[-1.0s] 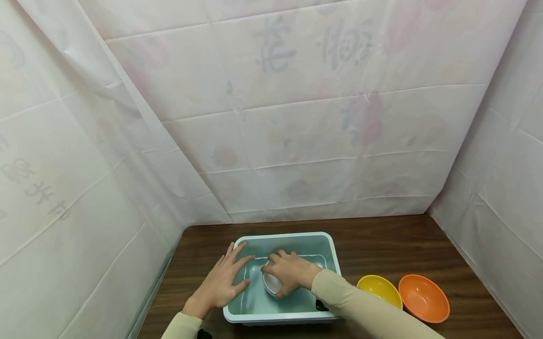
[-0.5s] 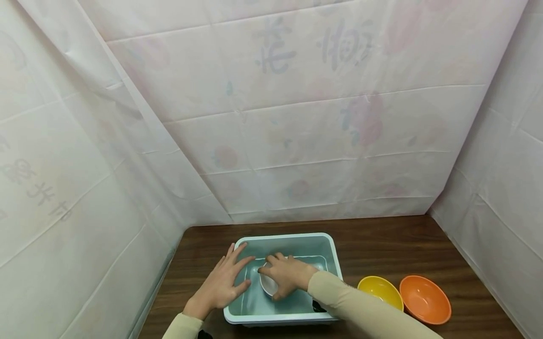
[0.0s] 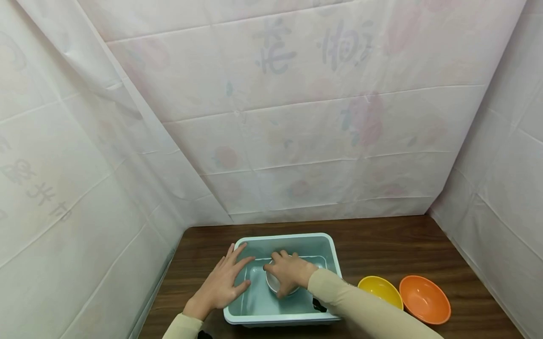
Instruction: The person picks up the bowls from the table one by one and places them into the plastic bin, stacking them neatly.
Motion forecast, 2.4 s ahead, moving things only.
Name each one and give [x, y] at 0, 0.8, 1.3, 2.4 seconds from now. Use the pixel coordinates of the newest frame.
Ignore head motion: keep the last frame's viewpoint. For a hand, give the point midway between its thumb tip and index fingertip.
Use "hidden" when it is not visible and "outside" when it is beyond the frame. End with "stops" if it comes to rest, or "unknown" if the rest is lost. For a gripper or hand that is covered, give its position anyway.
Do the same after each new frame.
right hand: [262, 285] [260, 287] [260, 286] [276, 262]

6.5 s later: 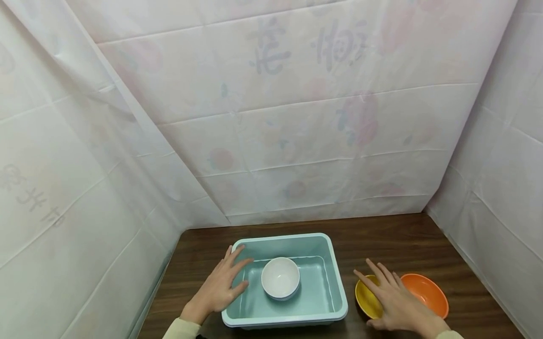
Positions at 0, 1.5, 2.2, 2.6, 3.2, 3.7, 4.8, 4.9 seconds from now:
yellow bowl: [378, 298] [377, 297] [374, 294] [373, 294] [375, 294] [373, 283] [370, 254] [369, 252]
right hand: [353, 298] [355, 306] [355, 302] [353, 302] [354, 302] [355, 289] [351, 258] [350, 256]

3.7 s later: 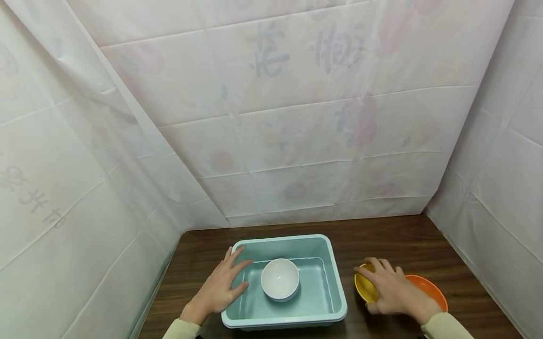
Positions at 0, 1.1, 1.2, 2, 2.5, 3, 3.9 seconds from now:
yellow bowl: [372, 283] [369, 255] [368, 253] [355, 239] [344, 240] [330, 241] [311, 243]
right hand: [355, 290] [350, 259] [349, 257] [336, 244] [324, 244] [310, 246] [291, 249]

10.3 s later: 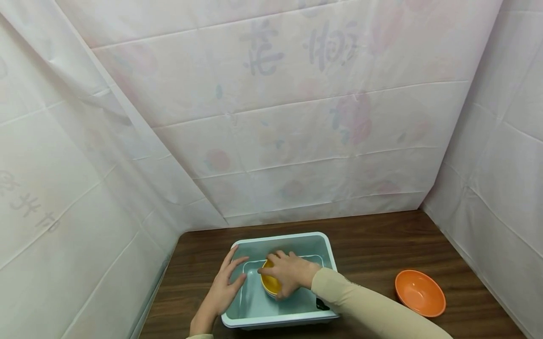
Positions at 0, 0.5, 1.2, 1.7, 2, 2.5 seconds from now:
right hand: [258, 288] [258, 288] [262, 278] [270, 267] [280, 263] [297, 259]

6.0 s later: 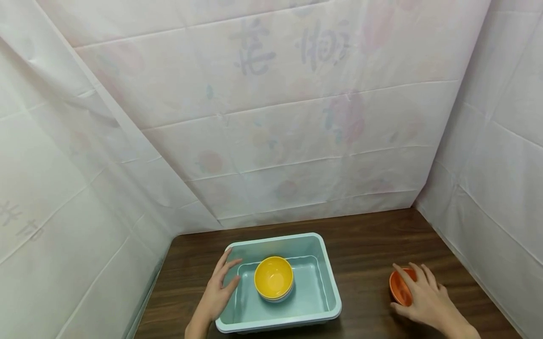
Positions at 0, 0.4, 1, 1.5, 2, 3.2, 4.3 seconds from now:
orange bowl: [412, 290] [411, 287] [411, 286] [407, 284] [404, 281] [389, 275] [366, 257]
right hand: [386, 287] [387, 286] [388, 285] [386, 283] [383, 281] [369, 277] [347, 259]

